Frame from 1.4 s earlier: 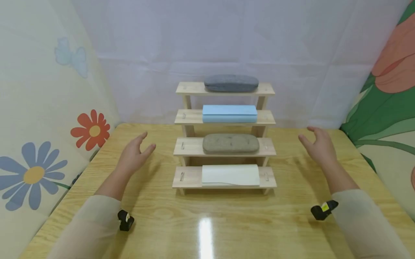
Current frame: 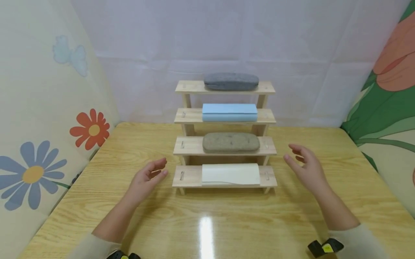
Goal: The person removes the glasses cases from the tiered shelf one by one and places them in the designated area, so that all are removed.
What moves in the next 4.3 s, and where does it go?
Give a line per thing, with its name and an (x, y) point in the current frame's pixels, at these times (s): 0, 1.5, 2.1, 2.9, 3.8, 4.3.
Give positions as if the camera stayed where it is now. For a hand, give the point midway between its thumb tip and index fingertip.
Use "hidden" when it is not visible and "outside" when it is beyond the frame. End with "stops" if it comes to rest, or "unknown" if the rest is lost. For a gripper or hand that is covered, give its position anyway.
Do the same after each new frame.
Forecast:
left hand: (155, 164) (165, 178) stops
right hand: (272, 149) (245, 169) (235, 172) (224, 173) (224, 176) (232, 176)

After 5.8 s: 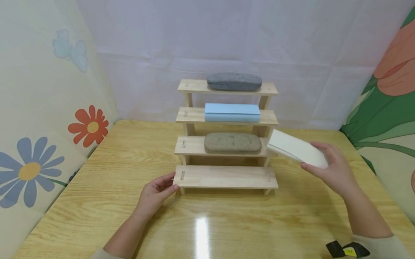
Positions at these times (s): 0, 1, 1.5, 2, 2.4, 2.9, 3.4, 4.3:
white folding glasses case: (299, 150) (312, 158) (312, 159) (312, 157) (311, 157) (311, 157) (314, 158) (314, 153)
right hand: (291, 152) (303, 160) (303, 160) (303, 159) (302, 158) (301, 158) (308, 163) (315, 157)

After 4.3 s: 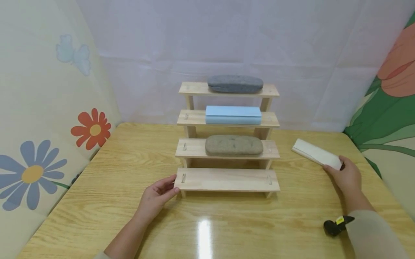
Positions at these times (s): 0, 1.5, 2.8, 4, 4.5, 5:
right hand: (318, 159) (316, 151) (273, 142) (233, 144) (227, 144) (223, 144)

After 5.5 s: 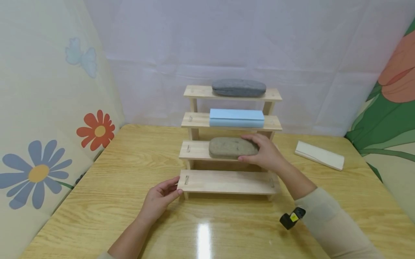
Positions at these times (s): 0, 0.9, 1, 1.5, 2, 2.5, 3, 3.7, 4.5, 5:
beige oval glasses case: (237, 147) (254, 147) (256, 147) (269, 146) (284, 147) (299, 149) (312, 153) (317, 160) (316, 165) (315, 164)
right hand: (226, 146) (242, 146) (245, 146) (259, 145) (273, 146) (289, 148) (302, 152) (306, 159) (305, 165) (304, 164)

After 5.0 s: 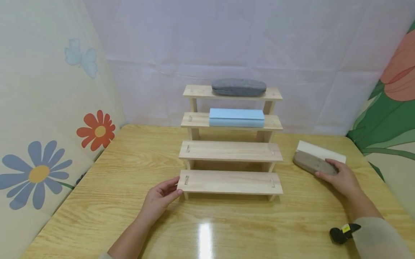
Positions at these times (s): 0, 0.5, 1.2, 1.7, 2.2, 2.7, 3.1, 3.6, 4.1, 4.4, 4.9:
beige oval glasses case: (316, 164) (317, 164) (321, 165) (321, 162) (323, 160) (323, 159) (322, 159) (319, 162) stops
right hand: (305, 164) (307, 164) (316, 166) (318, 164) (322, 161) (323, 160) (324, 158) (315, 148) (304, 137) (293, 131) (276, 121)

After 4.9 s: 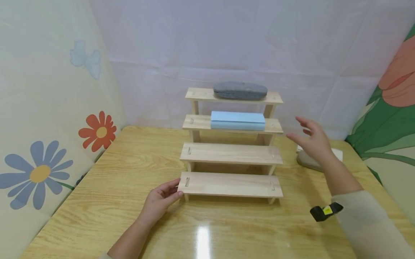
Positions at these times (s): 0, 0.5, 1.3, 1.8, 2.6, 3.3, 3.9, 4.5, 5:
light blue rectangular glasses case: (238, 121) (238, 121) (238, 121) (238, 121) (239, 121) (244, 121) (255, 122) (267, 122) (278, 123)
right hand: (276, 124) (258, 120) (235, 118) (228, 120) (226, 120) (232, 121) (243, 122) (255, 122) (265, 122)

